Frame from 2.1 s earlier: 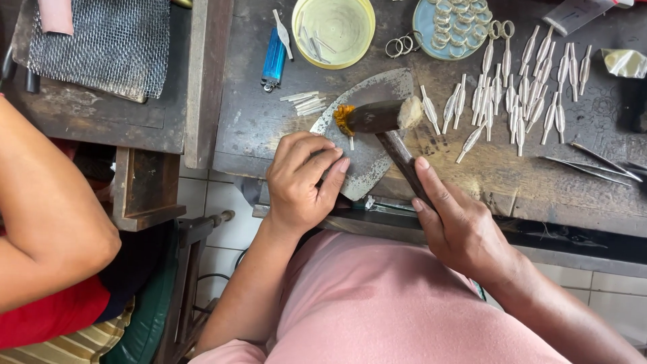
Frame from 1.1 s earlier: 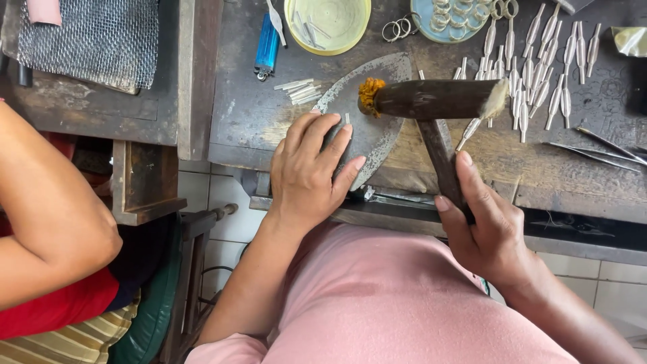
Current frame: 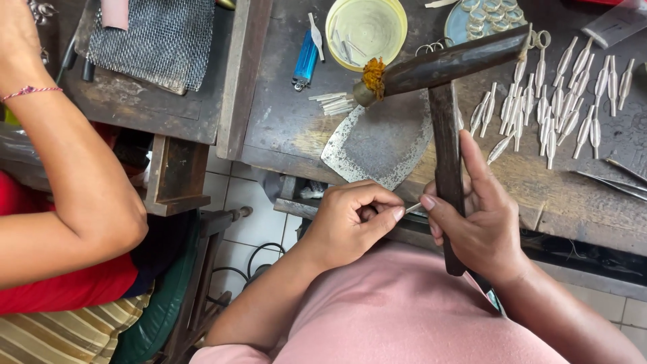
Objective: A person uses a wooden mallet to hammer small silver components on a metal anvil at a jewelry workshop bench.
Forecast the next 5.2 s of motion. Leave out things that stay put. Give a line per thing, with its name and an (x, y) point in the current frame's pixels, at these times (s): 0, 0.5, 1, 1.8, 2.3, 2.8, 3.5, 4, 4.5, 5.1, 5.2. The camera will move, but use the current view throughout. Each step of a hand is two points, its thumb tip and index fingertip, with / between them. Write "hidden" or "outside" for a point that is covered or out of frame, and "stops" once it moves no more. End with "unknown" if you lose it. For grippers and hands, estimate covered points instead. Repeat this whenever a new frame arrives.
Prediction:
dark hammer with orange tuft: (443, 101) (453, 100) (436, 146) (447, 136) (454, 137) (430, 145) (412, 157) (445, 133) (449, 108) (449, 122) (448, 126)
small thin silver strip: (411, 208) (394, 170) (379, 138) (379, 142) (379, 141) (378, 140) (380, 148) (381, 136) hidden hidden hidden
left hand: (401, 211)/(402, 211) (373, 172)/(373, 182) (366, 139)/(358, 151) (364, 143)/(353, 155) (395, 165)/(388, 146) (389, 168)/(382, 149) (381, 166)/(372, 163) (400, 179)/(383, 147) (380, 195)/(378, 192) (338, 56)/(339, 51) (346, 40)/(342, 33)
right hand: (426, 202)/(468, 132) (442, 196)/(480, 139) (457, 216)/(473, 176) (464, 212)/(484, 174) (468, 212)/(491, 175) (451, 217)/(466, 177) (439, 223)/(446, 183) (453, 209)/(479, 167) (455, 191)/(479, 139) stops

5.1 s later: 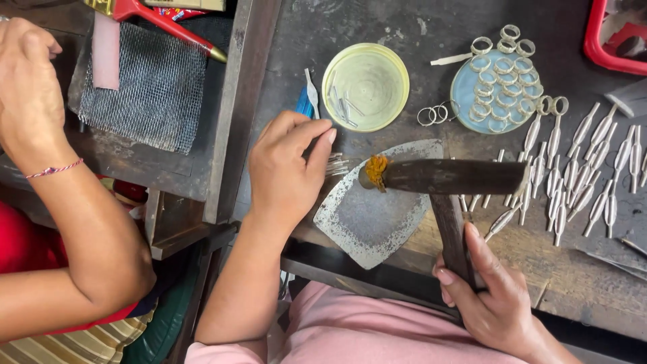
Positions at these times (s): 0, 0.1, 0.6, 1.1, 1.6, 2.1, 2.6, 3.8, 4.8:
dark hammer with orange tuft: (446, 202) (445, 205) (453, 222) (449, 229) (447, 222) (444, 223) (445, 223) (500, 183) (495, 186)
left hand: (329, 133)/(330, 126) (339, 110)/(336, 100) (336, 92)/(335, 87) (353, 100)/(351, 85) (346, 99)/(337, 110) (345, 93)/(342, 99) (365, 95)/(354, 83) (356, 136)/(352, 149) (373, 215)/(370, 209)
right hand: (446, 273)/(475, 228) (444, 272)/(473, 229) (447, 269)/(466, 234) (447, 267)/(448, 269) (442, 270)/(467, 226) (440, 268)/(467, 225) (441, 267)/(469, 222) (469, 264)/(520, 225) (459, 261)/(512, 219)

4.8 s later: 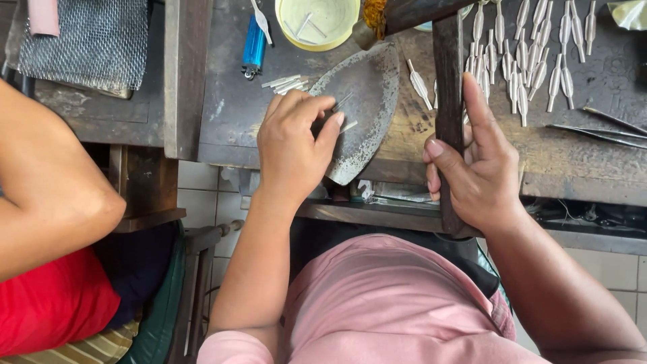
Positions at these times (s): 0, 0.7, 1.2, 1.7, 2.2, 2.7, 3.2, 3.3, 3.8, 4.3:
dark hammer with orange tuft: (448, 45) (443, 34) (452, 33) (443, 114) (413, 130) (389, 141) (389, 141) (388, 137) (409, 128) (414, 124)
left hand: (339, 116)/(334, 110) (341, 124)/(338, 116) (341, 132)/(338, 133) (324, 148)/(334, 142) (313, 144)/(324, 137) (307, 140)/(319, 131) (308, 140)/(317, 130) (311, 139)/(321, 131) (357, 169)/(340, 146) (338, 152)/(332, 158)
right hand: (432, 143)/(472, 78) (433, 144)/(469, 75) (437, 145)/(474, 77) (458, 213)/(483, 159) (443, 218)/(451, 175) (430, 215)/(432, 174) (429, 219)/(429, 174) (431, 217)/(430, 171) (439, 215)/(449, 165) (442, 215)/(455, 163)

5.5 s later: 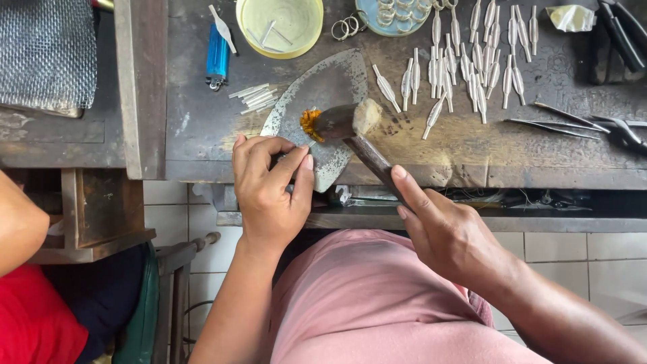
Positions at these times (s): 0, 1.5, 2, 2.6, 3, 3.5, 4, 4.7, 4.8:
dark hammer with orange tuft: (359, 144) (366, 137) (393, 110) (409, 106) (407, 107) (392, 103) (347, 110) (354, 124) (353, 129)
small thin silver strip: hidden (304, 143) (317, 134) (317, 134) (317, 134) (317, 134) (317, 134) hidden hidden
small thin silver strip: (307, 117) (307, 117) (307, 117) (311, 109) (286, 113) hidden hidden (282, 114) (282, 114)
left hand: (306, 153)/(308, 152) (292, 153)/(294, 153) (319, 163)/(316, 160) (316, 130)/(309, 121) (323, 152)/(313, 141) (320, 143)/(309, 124) (318, 145)/(312, 145) stops
right hand: (406, 215)/(403, 172) (409, 212)/(411, 171) (421, 205)/(436, 151) (428, 203)/(445, 149) (427, 204)/(444, 150) (419, 197)/(434, 145) (392, 193)/(392, 141) (396, 202)/(396, 157) (397, 204)/(395, 159)

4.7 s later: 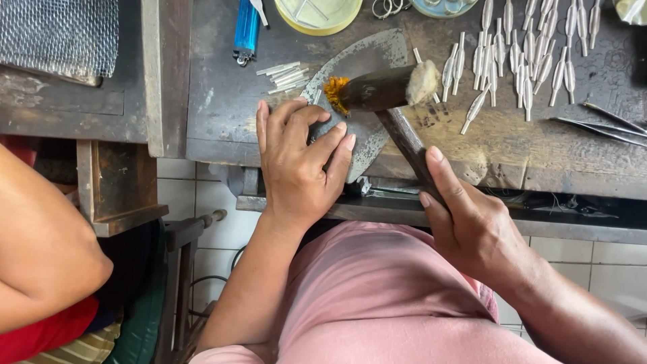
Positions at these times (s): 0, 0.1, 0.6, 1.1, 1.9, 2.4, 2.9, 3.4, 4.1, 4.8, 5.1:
dark hammer with orange tuft: (391, 115) (389, 120) (412, 121) (428, 115) (420, 109) (385, 105) (389, 133) (444, 104) (451, 99) (433, 105) (414, 112)
small thin silver strip: hidden hidden hidden hidden (351, 114) (358, 80) stops
small thin silver strip: (316, 97) (316, 97) (316, 97) (316, 97) (316, 97) (316, 97) (316, 97) (310, 97) (301, 97) (327, 106) (338, 110)
left hand: (349, 135)/(344, 134) (350, 135)/(345, 134) (360, 142)/(343, 112) (367, 188)/(366, 176) (359, 147)/(353, 133) (339, 140)/(331, 131) (334, 138)/(330, 131) (357, 130)/(338, 88) (373, 167)/(353, 132) (339, 109)/(330, 103) (353, 144)/(344, 127)
right hand: (427, 201)/(435, 155) (428, 203)/(434, 157) (439, 208)/(453, 161) (448, 211)/(467, 160) (445, 206)/(462, 154) (425, 197)/(433, 144) (429, 214)/(436, 168) (452, 205)/(479, 152) (456, 200)/(486, 148) (450, 205)/(477, 152) (444, 201)/(457, 152)

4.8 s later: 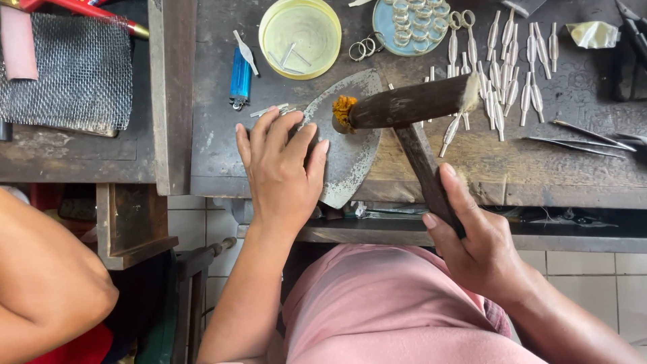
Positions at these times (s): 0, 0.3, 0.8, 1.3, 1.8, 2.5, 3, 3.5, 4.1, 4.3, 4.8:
dark hammer with orange tuft: (408, 132) (392, 139) (371, 133) (368, 137) (355, 156) (389, 133) (380, 109) (382, 108) (388, 101) (388, 117) (357, 142)
small thin silver strip: (311, 141) (321, 144) (316, 143) (314, 144) hidden hidden hidden (330, 152) (319, 140) (317, 144) (317, 146)
left hand: (323, 142)/(315, 137) (335, 173)/(327, 158) (327, 173)/(319, 162) (309, 169)/(305, 165) (307, 168)/(306, 165) (343, 182)/(323, 151) (351, 202)/(342, 200) (323, 139)/(316, 140) (338, 172)/(329, 159) (334, 172)/(326, 159) (321, 169)/(312, 164)
right hand: (434, 223)/(452, 173) (428, 220)/(434, 174) (412, 215)/(415, 169) (408, 216)/(408, 171) (401, 222)/(395, 181) (417, 220)/(429, 170) (413, 197)/(417, 141) (413, 196)/(418, 139) (414, 193)/(420, 138) (418, 204)/(426, 153) (405, 213)/(405, 171)

